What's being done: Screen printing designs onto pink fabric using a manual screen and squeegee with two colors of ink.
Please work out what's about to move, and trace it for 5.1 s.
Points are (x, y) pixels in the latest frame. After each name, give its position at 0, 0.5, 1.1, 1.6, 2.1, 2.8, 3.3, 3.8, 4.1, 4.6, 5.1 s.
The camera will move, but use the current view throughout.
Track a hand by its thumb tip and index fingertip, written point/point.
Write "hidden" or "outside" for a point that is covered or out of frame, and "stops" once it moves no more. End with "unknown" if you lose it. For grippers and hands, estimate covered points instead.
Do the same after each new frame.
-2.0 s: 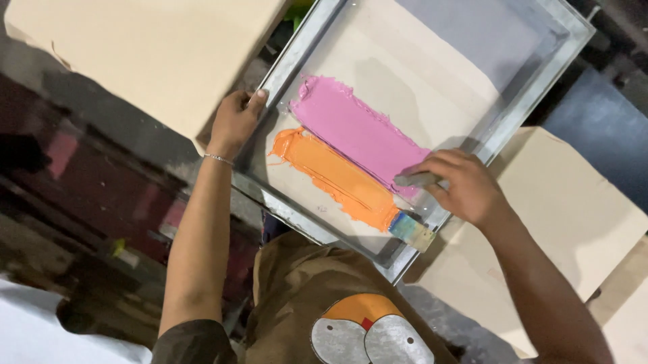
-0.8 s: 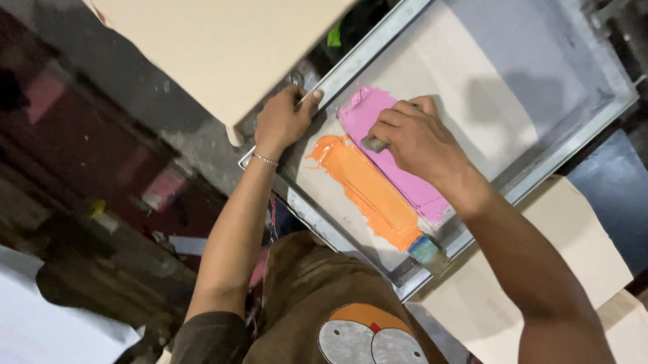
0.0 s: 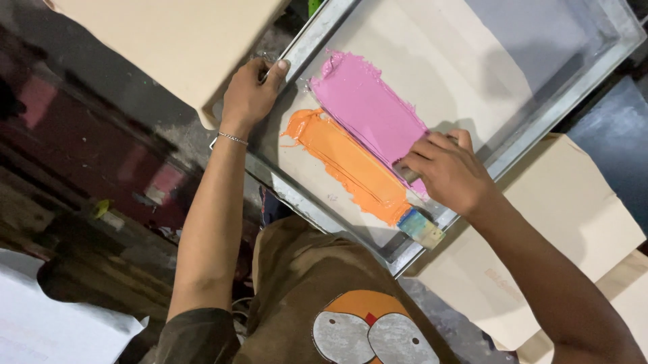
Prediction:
wide brown squeegee: (423, 157) (466, 174) (463, 188) stops
small blue and tan squeegee: (420, 229) (420, 229) (420, 229) (419, 222) (353, 179) (378, 187) (328, 149) (401, 207) (338, 165) (365, 178) (412, 213)
left hand: (287, 61)/(276, 84) (286, 58)/(275, 76) (285, 60)/(271, 77) (282, 55)/(272, 75) (285, 60)/(275, 70) (285, 60)/(276, 77) (284, 59)/(275, 77) (283, 61)/(277, 79) (284, 61)/(275, 77) stops
right hand: (429, 164)/(404, 167) (459, 182)/(465, 168) (471, 203)/(501, 207) (420, 223)/(426, 239) (347, 181)/(345, 170) (388, 189)/(376, 190) (340, 151)/(330, 153) (411, 213)/(394, 212) (352, 166)/(339, 166) (372, 178)/(365, 182) (412, 222)/(412, 211)

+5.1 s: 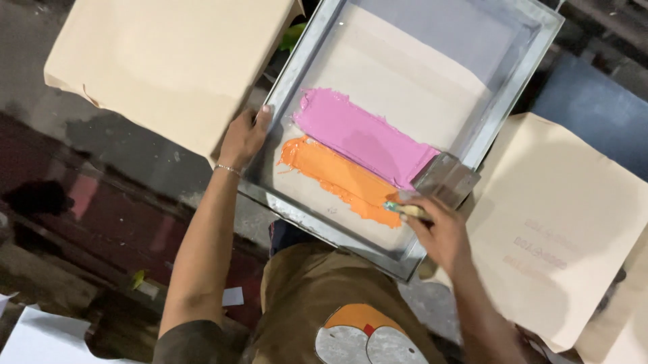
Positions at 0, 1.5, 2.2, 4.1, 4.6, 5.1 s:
metal-framed printing screen: (390, 113) (374, 104) (369, 95) (386, 91) stops
wide brown squeegee: (447, 180) (440, 171) (432, 171) stops
small blue and tan squeegee: (407, 210) (417, 217) (399, 215) (348, 190) (354, 190) (352, 194)
left hand: (268, 103)/(263, 119) (258, 109)/(252, 114) (271, 112)/(249, 112) unknown
right hand: (408, 218)/(404, 207) (419, 219)/(418, 216) (400, 216)/(402, 214) (349, 201)/(349, 183) stops

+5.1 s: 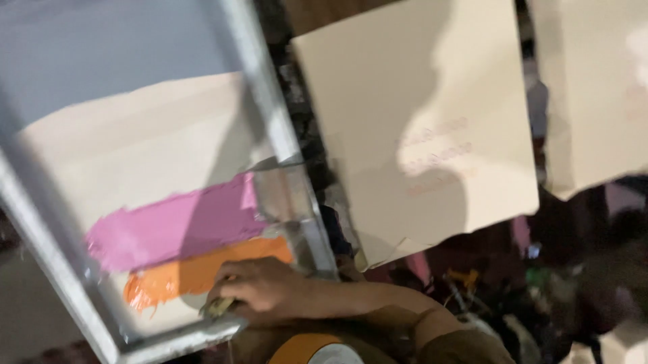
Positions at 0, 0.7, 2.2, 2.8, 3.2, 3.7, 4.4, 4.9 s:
small blue and tan squeegee: (219, 304) (148, 327) (184, 297) (184, 308) (181, 296) (255, 270) (301, 262) (300, 265)
left hand: (106, 345)/(122, 338) (86, 320)/(78, 313) (86, 311)/(89, 298) (82, 317)/(87, 306) (86, 315)/(89, 304) (82, 309)/(88, 300) (86, 309)/(93, 304) (82, 311)/(86, 304)
right hand: (226, 308)/(212, 298) (145, 318)/(141, 328) (195, 276)/(185, 298) (190, 295)/(190, 302) (183, 285)/(188, 292) (261, 264)/(258, 266) (306, 256)/(326, 227) (315, 208)/(286, 210)

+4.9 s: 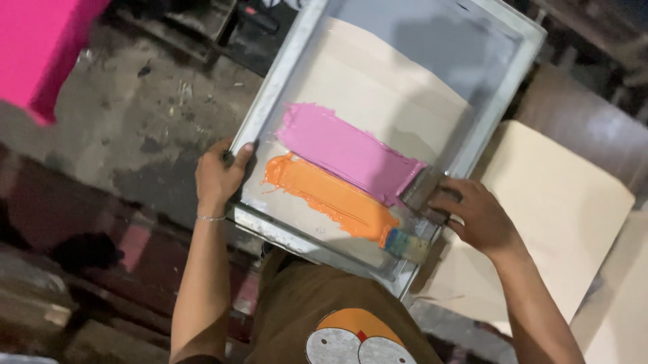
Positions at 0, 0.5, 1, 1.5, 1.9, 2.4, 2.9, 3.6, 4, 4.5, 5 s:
wide brown squeegee: (430, 194) (391, 143) (383, 138) (305, 117) (314, 129) (341, 147) (400, 183) (339, 145) (407, 188) (325, 136) (358, 158)
right hand: (446, 218)/(434, 203) (394, 154)/(397, 138) (377, 147)/(389, 135) (302, 125)/(294, 126) (312, 139)/(309, 146) (338, 158)/(338, 165) (404, 188)/(394, 195) (337, 153)/(328, 159) (414, 194)/(397, 196) (323, 146)/(321, 145) (351, 170)/(352, 170)

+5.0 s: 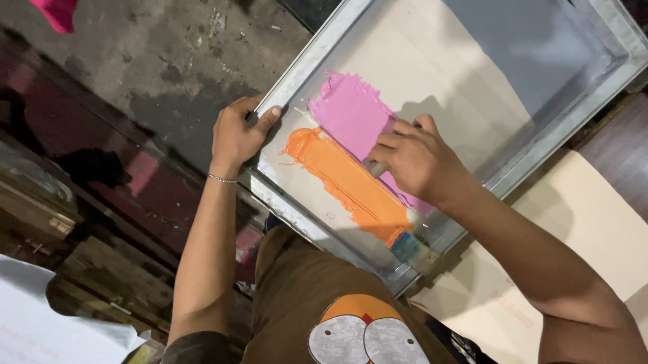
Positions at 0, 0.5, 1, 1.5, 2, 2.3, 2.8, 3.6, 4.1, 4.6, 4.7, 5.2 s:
metal-framed printing screen: (446, 113) (446, 113) (446, 113) (434, 127) (342, 59) (372, 64) (376, 88) (385, 72) stops
wide brown squeegee: (393, 152) (431, 189) (470, 196) (484, 209) (393, 165) (423, 176) (437, 172) (434, 172) (331, 98) (316, 82) (318, 87) (380, 149)
small blue and tan squeegee: (414, 253) (414, 253) (414, 253) (419, 264) (325, 214) (361, 219) (381, 225) stops
left hand: (281, 108)/(274, 105) (281, 107)/(272, 103) (275, 105)/(263, 104) (259, 98)/(258, 116) (152, 13)/(156, 13) (208, 26)/(204, 39) (223, 51)/(213, 66) (243, 70)/(226, 67) (237, 75)/(221, 66) (234, 71)/(225, 68) (235, 73)/(225, 68) (241, 70)/(221, 62)
right hand: (382, 162)/(383, 163) (424, 199)/(417, 195) (464, 196)/(487, 180) (510, 205)/(498, 205) (410, 162)/(421, 161) (437, 163)/(450, 165) (453, 160)/(459, 156) (445, 164)/(455, 164) (333, 103)/(325, 88) (319, 88)/(304, 86) (323, 92)/(309, 91) (392, 157)/(360, 158)

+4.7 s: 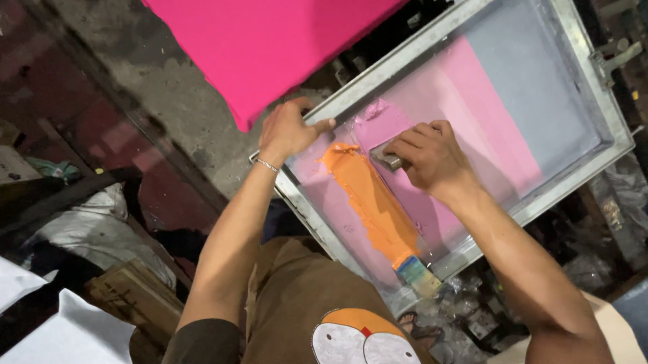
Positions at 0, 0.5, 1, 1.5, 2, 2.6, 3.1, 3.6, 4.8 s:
wide brown squeegee: (399, 151) (441, 213) (412, 158) (446, 214) (409, 149) (439, 196) (461, 226) (470, 244) (468, 247)
small blue and tan squeegee: (418, 277) (418, 277) (418, 277) (418, 277) (418, 277) (418, 277) (418, 277) (418, 277) (361, 203)
right hand: (400, 155)/(391, 153) (448, 222)/(422, 219) (408, 164)/(398, 160) (445, 229)/(429, 221) (403, 157)/(393, 154) (427, 204)/(423, 200) (451, 238)/(443, 223) (468, 238)/(483, 237) (359, 211)/(359, 199)

